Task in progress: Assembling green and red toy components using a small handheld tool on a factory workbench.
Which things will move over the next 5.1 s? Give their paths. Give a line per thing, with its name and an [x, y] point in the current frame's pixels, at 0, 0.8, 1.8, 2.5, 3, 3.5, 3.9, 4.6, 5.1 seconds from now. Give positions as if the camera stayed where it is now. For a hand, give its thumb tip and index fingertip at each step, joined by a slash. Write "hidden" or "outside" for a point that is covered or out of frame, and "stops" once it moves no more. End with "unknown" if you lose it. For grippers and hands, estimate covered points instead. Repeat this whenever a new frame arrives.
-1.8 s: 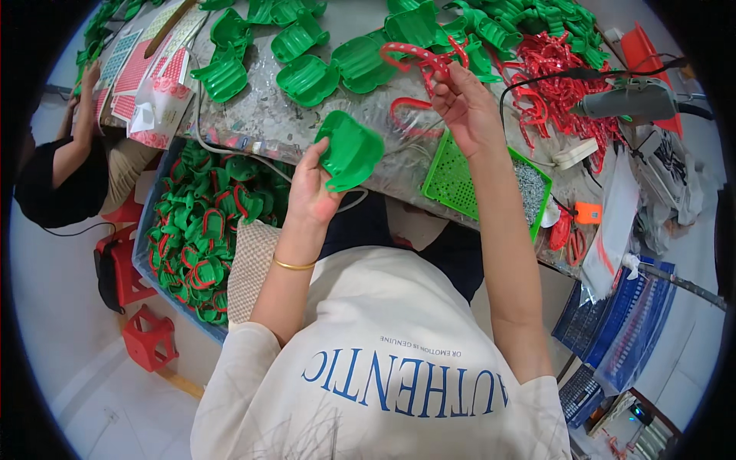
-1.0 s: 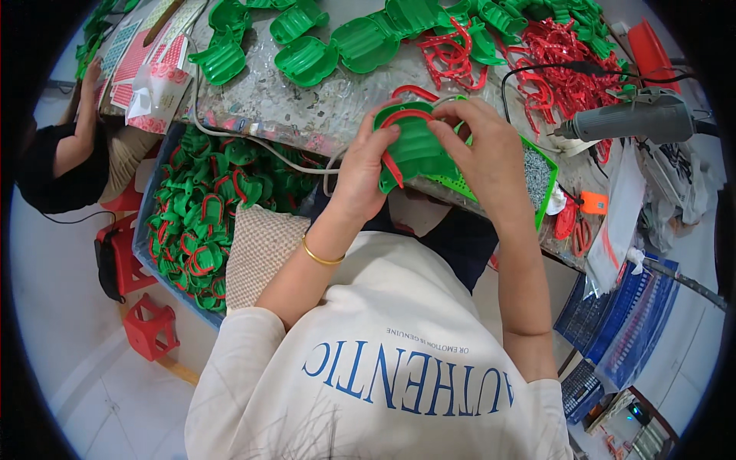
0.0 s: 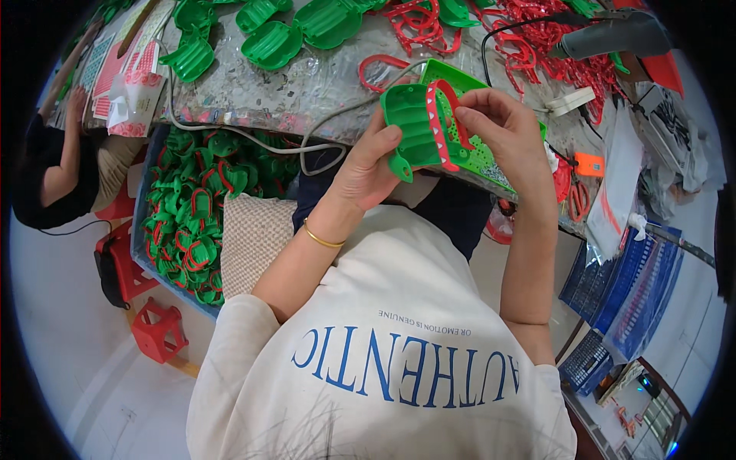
green plastic toy jaw shell: [414, 129] [423, 135] [411, 158] [418, 192] [418, 192] [417, 192] stops
red U-shaped toy teeth piece: [440, 118] [426, 117] [415, 132] [422, 169] stops
gray electric screwdriver: [612, 38] [612, 38] [612, 38] [571, 98] [518, 98] [510, 96] [540, 115] [521, 135] [514, 150]
left hand: [397, 127]/[409, 90] [428, 152]/[414, 90] [369, 137]/[435, 132] [393, 170]/[443, 178] [395, 171]/[440, 180] unknown
right hand: [460, 110]/[459, 107] [449, 121]/[451, 117] [620, 90]/[636, 88] [566, 87]/[549, 50] [474, 81]/[480, 73] [470, 81]/[477, 73] [500, 87]/[503, 74] [480, 113]/[483, 98] [479, 129]/[487, 113]

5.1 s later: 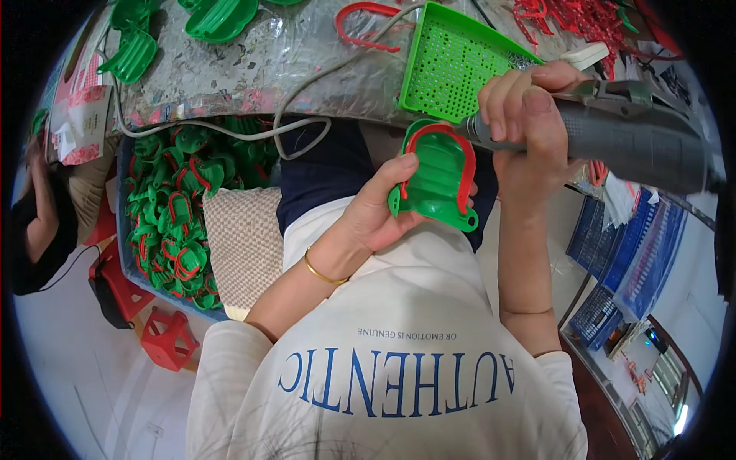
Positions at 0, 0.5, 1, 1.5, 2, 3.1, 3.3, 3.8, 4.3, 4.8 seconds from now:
green plastic toy jaw shell: [436, 175] [427, 167] [425, 165] [422, 160] [429, 164] [420, 161] [417, 158] [410, 149] stops
red U-shaped toy teeth piece: [439, 145] [430, 139] [428, 137] [424, 129] [432, 131] [422, 131] [418, 128] [408, 117] stops
gray electric screwdriver: [592, 132] [561, 64] [547, 60] [610, 149] [596, 180] [552, 52] [544, 52] [605, 93] [598, 153] [577, 162]
left hand: [411, 153]/[456, 154] [397, 140]/[450, 149] [397, 137]/[449, 148] [391, 134]/[445, 137] [396, 139]/[445, 138] [386, 138]/[444, 141] [380, 138]/[442, 140] [373, 133]/[435, 127] unknown
right hand: [529, 92]/[538, 70] [504, 36]/[507, 24] [487, 38]/[492, 29] [581, 110]/[574, 70] [544, 148]/[546, 105] [508, 34]/[517, 23] [491, 25]/[502, 20] [572, 50]/[567, 32] [557, 115]/[543, 71] [528, 120]/[528, 89]

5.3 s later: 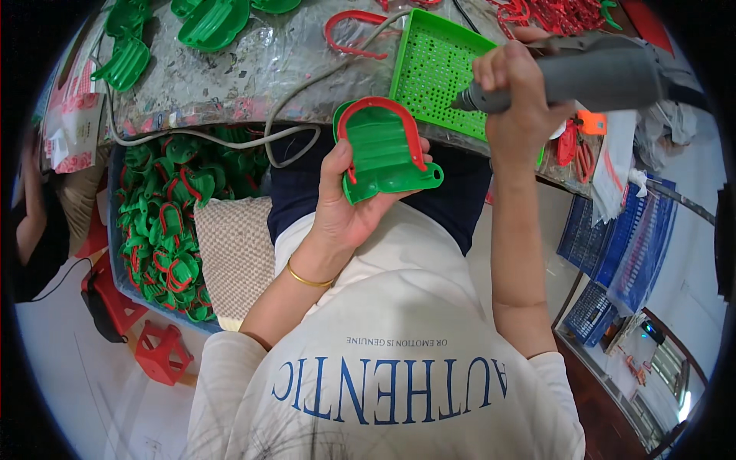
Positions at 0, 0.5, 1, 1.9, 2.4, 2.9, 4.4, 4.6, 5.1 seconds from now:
green plastic toy jaw shell: [381, 151] [384, 150] [389, 144] [388, 147] [402, 172] [133, 194] hidden hidden hidden
red U-shaped toy teeth piece: [378, 118] [381, 118] [385, 112] [375, 111] [397, 115] [121, 185] hidden hidden hidden
gray electric screwdriver: [566, 78] [528, 64] [574, 77] [504, 120] [375, 226] [570, 55] hidden hidden [680, 86]
left hand: [340, 135]/[403, 124] [343, 132]/[404, 124] [344, 128]/[409, 118] [359, 122]/[407, 113] [365, 126]/[390, 102] [112, 193]/[112, 188] [519, 89]/[512, 78] [520, 124]/[518, 115] [461, 34]/[474, 7]
right hand: [514, 51]/[514, 31] [475, 43]/[479, 33] [531, 45]/[530, 26] [425, 82]/[424, 43] [511, 144]/[495, 66] [665, 66]/[655, 49] [647, 51]/[637, 26] [644, 50]/[640, 33] [650, 58]/[634, 34]

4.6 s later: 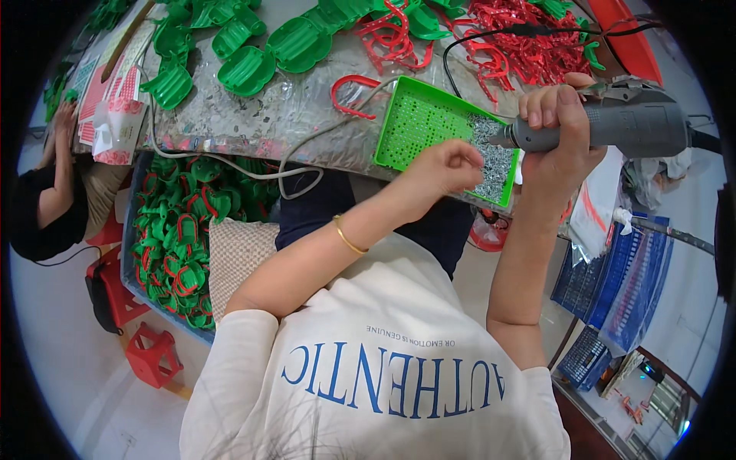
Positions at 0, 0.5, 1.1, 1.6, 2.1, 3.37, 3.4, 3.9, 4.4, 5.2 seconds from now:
gray electric screwdriver: [600, 127] [603, 113] [574, 44] stops
green plastic toy jaw shell: [300, 44] [300, 44] [311, 42] [255, 72] [339, 122] [386, 142] [386, 142] [379, 142] [378, 143] [373, 163]
red U-shaped toy teeth piece: [352, 95] [352, 95] [352, 95] [354, 97] [343, 124] [387, 120] [388, 119] [393, 129] [395, 133] [373, 134]
left hand: [479, 172]/[479, 164] [431, 98]/[441, 75] [297, 38]/[296, 15] [229, 48]/[228, 46] [326, 84]/[323, 81] [357, 139]/[380, 115] [356, 139]/[379, 114] [355, 144]/[367, 103] [362, 151]/[369, 104] [337, 149]/[396, 137]
right hand: [564, 90]/[567, 74] [581, 95]/[577, 74] [364, 75]/[361, 60] [359, 79]/[358, 72] [365, 97]/[367, 87] [420, 120]/[419, 115] [422, 120]/[421, 114] [413, 125]/[412, 120] [411, 128]/[412, 124] [406, 147]/[414, 125]

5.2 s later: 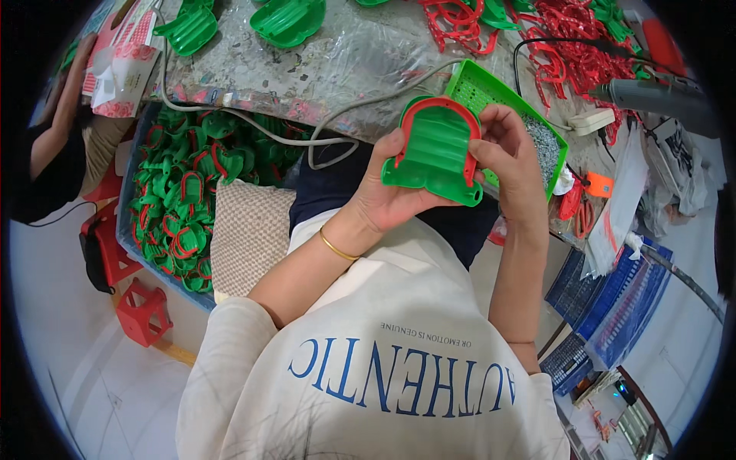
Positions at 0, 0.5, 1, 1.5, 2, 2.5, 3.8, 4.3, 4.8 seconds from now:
gray electric screwdriver: [655, 98] [655, 98] [662, 128] [572, 129] [563, 128] [597, 165] [587, 180] [554, 147] [550, 150]
green plastic toy jaw shell: [435, 152] [443, 183] [449, 198] [446, 201] [444, 204] [444, 202] [438, 212] [436, 207] [435, 204]
red U-shaped toy teeth piece: [439, 120] [451, 159] [457, 176] [455, 178] [453, 181] [453, 181] [448, 189] [445, 184] [444, 181]
left hand: [400, 128]/[460, 127] [416, 162]/[460, 145] [433, 176]/[472, 188] [427, 176]/[469, 190] [426, 179]/[467, 193] [426, 177]/[467, 193] [421, 186]/[461, 200] [420, 179]/[459, 193] [416, 174]/[457, 190]
right hand: [471, 142]/[480, 120] [667, 117]/[681, 116] [630, 94]/[629, 75] [532, 99]/[539, 92] [520, 99]/[529, 94] [562, 124]/[567, 110] [554, 147]/[553, 123] [510, 117]/[517, 108] [512, 119]/[517, 110]

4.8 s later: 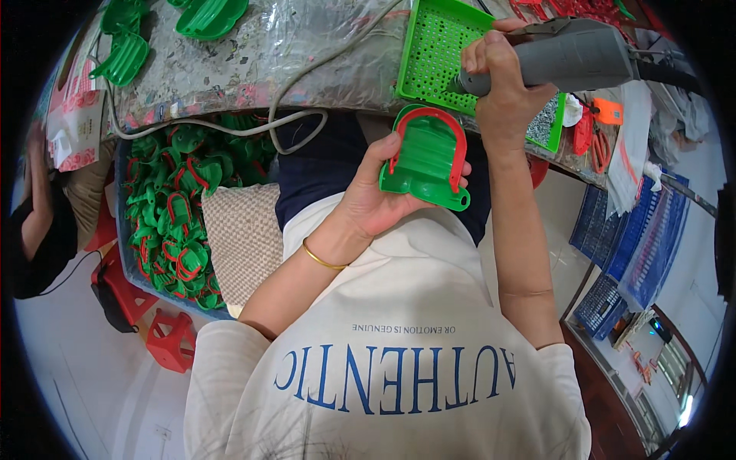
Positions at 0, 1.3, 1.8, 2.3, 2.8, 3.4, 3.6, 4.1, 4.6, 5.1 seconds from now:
gray electric screwdriver: [550, 61] [589, 198] [596, 97] [565, 82] [623, 127] [576, 139] [580, 155] [621, 163] [630, 62] hidden
green plastic toy jaw shell: [427, 158] [423, 157] [426, 159] [423, 157] [433, 155] [427, 170] [430, 170] [389, 151] [170, 253] hidden
red U-shaped toy teeth piece: [431, 129] [424, 127] [429, 131] [425, 128] [436, 124] [413, 126] [417, 120] [399, 119] [161, 249] hidden
left hand: [394, 127]/[451, 136] [384, 132]/[436, 128] [395, 135]/[448, 140] [387, 131]/[445, 136] [395, 119]/[455, 130] [398, 123]/[448, 120] [404, 124]/[447, 120] [371, 117]/[398, 95] [152, 263]/[159, 249] [176, 42]/[163, 37]
right hand: [492, 35]/[495, 24] [537, 160]/[537, 129] [538, 65]/[545, 44] [505, 54]/[513, 44] [568, 81]/[555, 41] [487, 106]/[484, 70] [491, 118]/[489, 76] [661, 166]/[664, 137] unknown

